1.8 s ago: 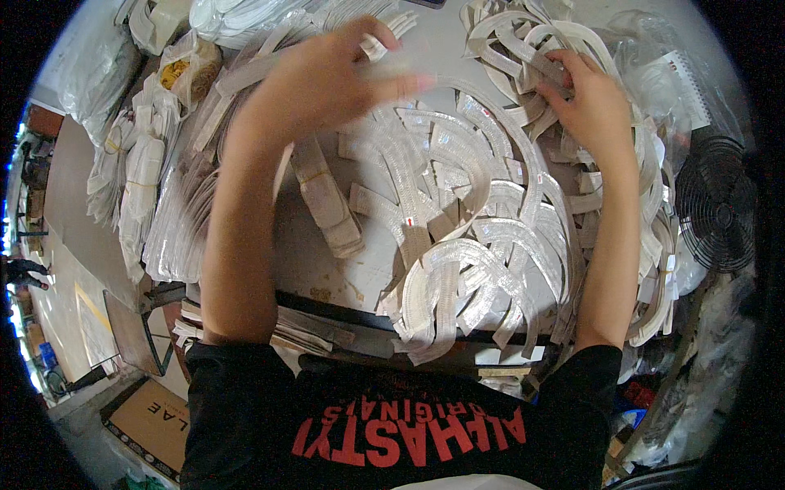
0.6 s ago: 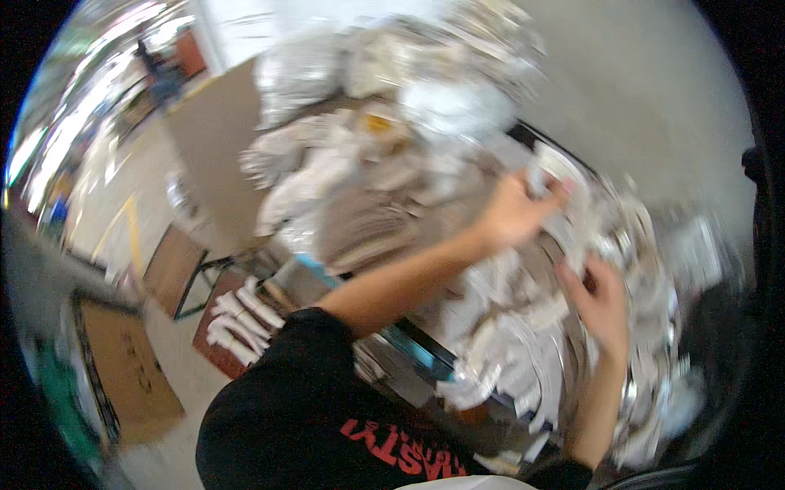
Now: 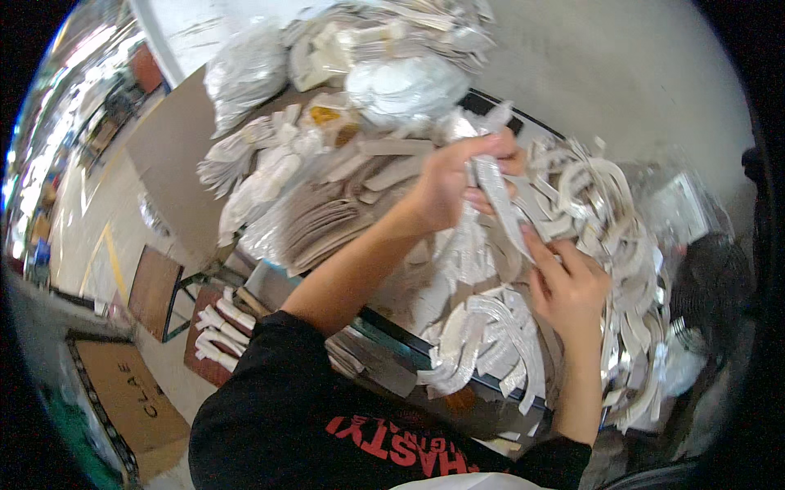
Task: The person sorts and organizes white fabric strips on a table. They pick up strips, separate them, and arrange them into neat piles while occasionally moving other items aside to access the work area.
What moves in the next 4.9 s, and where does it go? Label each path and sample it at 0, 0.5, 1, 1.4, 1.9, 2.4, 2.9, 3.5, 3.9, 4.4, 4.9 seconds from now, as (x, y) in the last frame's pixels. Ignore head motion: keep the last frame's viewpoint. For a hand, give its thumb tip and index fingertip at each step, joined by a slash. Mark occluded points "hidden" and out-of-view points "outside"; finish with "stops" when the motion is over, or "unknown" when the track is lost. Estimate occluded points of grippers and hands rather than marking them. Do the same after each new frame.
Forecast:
handful of long white fabric strips: (500, 202) (502, 204) (515, 215) (520, 211) (557, 203) (644, 312) (637, 314) (626, 303) (618, 297) (614, 297) (600, 315)
curved white fabric strip: (472, 218) (454, 234) (459, 234) (456, 233) (450, 230) (442, 213) (444, 211) (422, 201) (407, 194) (402, 199) (398, 202)
left hand: (488, 127)/(493, 158) (471, 144)/(483, 150) (463, 137)/(463, 146) (460, 132)/(465, 138) (462, 135)/(486, 119) (435, 126)/(468, 102) (451, 143)/(473, 108) (439, 133)/(456, 105) (432, 129)/(446, 106) (433, 134)/(445, 112) (451, 135)/(453, 119)
right hand: (537, 270)/(529, 230) (542, 270)/(540, 227) (551, 241)/(579, 202) (556, 244)/(565, 213) (635, 226)/(623, 207) (698, 252)/(684, 235) (677, 244)/(659, 230) (641, 235)/(624, 232) (625, 234)/(609, 235) (618, 232)/(604, 238) (591, 244)/(584, 251)

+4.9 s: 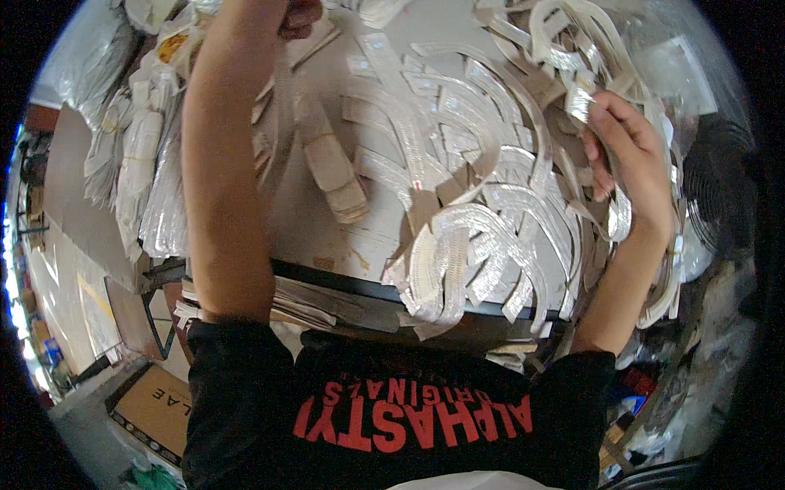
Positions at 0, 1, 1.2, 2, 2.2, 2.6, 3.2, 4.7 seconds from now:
handful of long white fabric strips: (618, 208) (593, 147) (583, 145) (516, 158) (519, 154) (662, 159) (630, 286) (395, 175)
curved white fabric strip: (282, 110) (455, 137) (444, 132) (448, 130) (454, 103) (445, 36) hidden hidden
left hand: outside (436, 142)/(472, 124) (423, 139)/(454, 122) (434, 139)/(457, 119) (445, 121)/(453, 99) (459, 64)/(456, 72) (509, 117)/(458, 15) (233, 197)/(215, 179)
right hand: (593, 107)/(583, 116) (570, 145)/(573, 131) (561, 150)/(564, 133) (505, 173)/(505, 141) (512, 166)/(514, 133) (743, 173)/(731, 124) (672, 255)/(681, 216) (317, 210)/(322, 192)

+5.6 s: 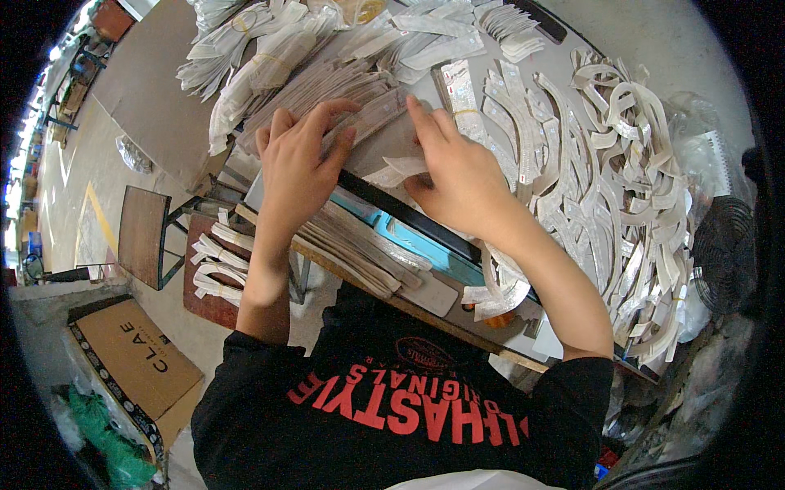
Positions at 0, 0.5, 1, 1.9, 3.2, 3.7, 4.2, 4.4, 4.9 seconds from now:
handful of long white fabric strips: (399, 171) (399, 167) (400, 174) (397, 182) (378, 189) (377, 191) (376, 192) (377, 189) (384, 164)
thin stack of fabric strips: (374, 119) (367, 135) (360, 124) (365, 143) (351, 145) (350, 147) (349, 152) (349, 156) (368, 136)
stack of curved shiny strips: hidden hidden hidden hidden (369, 117) (368, 120) (361, 129) (364, 128) (357, 127)
left hand: (353, 132)/(351, 110) (346, 139)/(351, 129) (347, 137)/(356, 119) (343, 157)/(338, 114) (348, 130)/(343, 120) (350, 133)/(349, 122) (349, 138)/(350, 127) (349, 134)/(347, 121) (359, 144)/(348, 119)
right hand: (415, 185)/(412, 97) (417, 180)/(421, 88) (425, 183)/(409, 132) (427, 183)/(405, 138) (412, 180)/(404, 156) (409, 180)/(404, 157) (408, 180)/(405, 158) (409, 178)/(406, 155) (414, 176)/(414, 137)

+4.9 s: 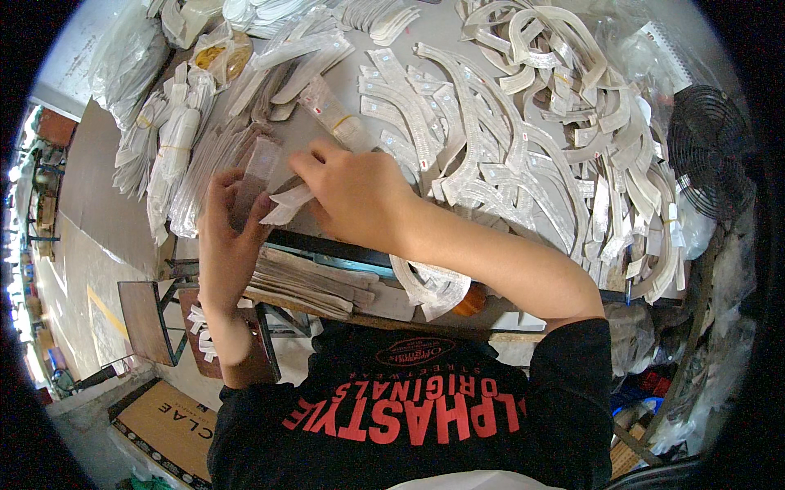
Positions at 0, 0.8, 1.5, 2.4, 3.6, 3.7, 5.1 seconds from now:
handful of long white fabric strips: (288, 203) (310, 268) (319, 282) (318, 290) (536, 150) (537, 150) (308, 271)
thin stack of fabric strips: (280, 178) (298, 192) (306, 180) stops
stack of curved shiny strips: (254, 180) (262, 186) (260, 191) (259, 184) (258, 192) (258, 192) (272, 207)
left hand: (260, 195)/(245, 176) (275, 204)/(251, 182) (272, 207)/(247, 187) (268, 199)/(245, 182) (267, 204)/(246, 190) (267, 204)/(245, 190) (278, 230)/(283, 209)
right hand: (322, 203)/(307, 167) (348, 237)/(341, 219) (358, 256)/(352, 241) (359, 259)/(355, 243) (490, 87)/(514, 81) (490, 89)/(514, 83) (309, 248)/(339, 221)

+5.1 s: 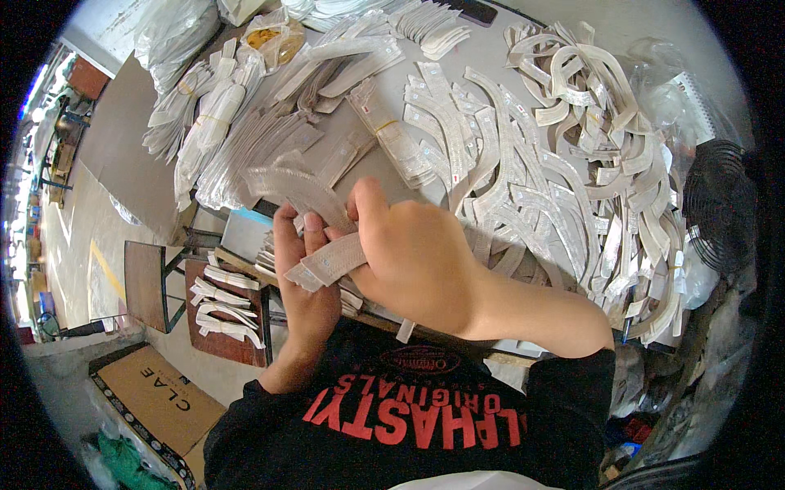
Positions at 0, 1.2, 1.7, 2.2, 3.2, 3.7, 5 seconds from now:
rubber-banded bundle of strips: (390, 135) (407, 70) (521, 50) (496, 65) stops
handful of long white fabric strips: (331, 261) (478, 230) (573, 154) (573, 159) (586, 255) (557, 274) (685, 217)
thin stack of fabric strips: (343, 153) (343, 153) (343, 153) (343, 153) (343, 153) (343, 153) (333, 172)
stack of curved shiny strips: (307, 194) (338, 178) (385, 175) (388, 178) (380, 198) stops
loose pile of shiny curved strips: (497, 178) (497, 178) (497, 178) (497, 178) (497, 178) (508, 198) (503, 199)
left hand: (307, 217)/(314, 198) (343, 204)/(333, 185) (381, 209)/(372, 182) (382, 218)/(378, 187) (433, 235)/(439, 186) (500, 258)/(507, 200) (327, 200)/(326, 174)
right hand: (337, 239)/(369, 219) (426, 105)/(451, 73) (555, 47)/(567, 29) (542, 74)/(546, 53) (593, 255)/(586, 218) (562, 283)/(559, 241) (704, 200)/(704, 173)

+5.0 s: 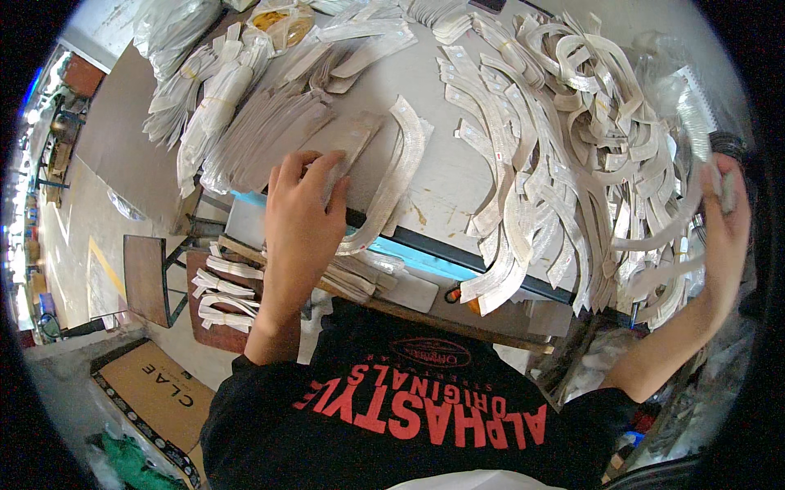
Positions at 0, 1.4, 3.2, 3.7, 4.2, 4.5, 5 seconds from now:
handful of long white fabric strips: (689, 202) (603, 270) (593, 266) (544, 254) (528, 240) (548, 237) (514, 192)
thin stack of fabric strips: (346, 153) (344, 142) (373, 106) (355, 174) stops
curved white fabric strip: hidden (482, 174) (482, 174) (479, 174) (500, 115) (205, 236) (179, 183)
left hand: (339, 182)/(337, 155) (331, 185)/(329, 155) (395, 155)/(397, 128) (461, 137)/(454, 116) (405, 51)/(414, 34) (58, 108)/(65, 57) (158, 110)/(148, 86)
right hand: (707, 186)/(707, 160) (576, 243)/(558, 246) (574, 244)/(558, 244) (542, 250)/(540, 211) (535, 256)/(527, 203) (553, 253)/(546, 205) (523, 209)/(524, 176)

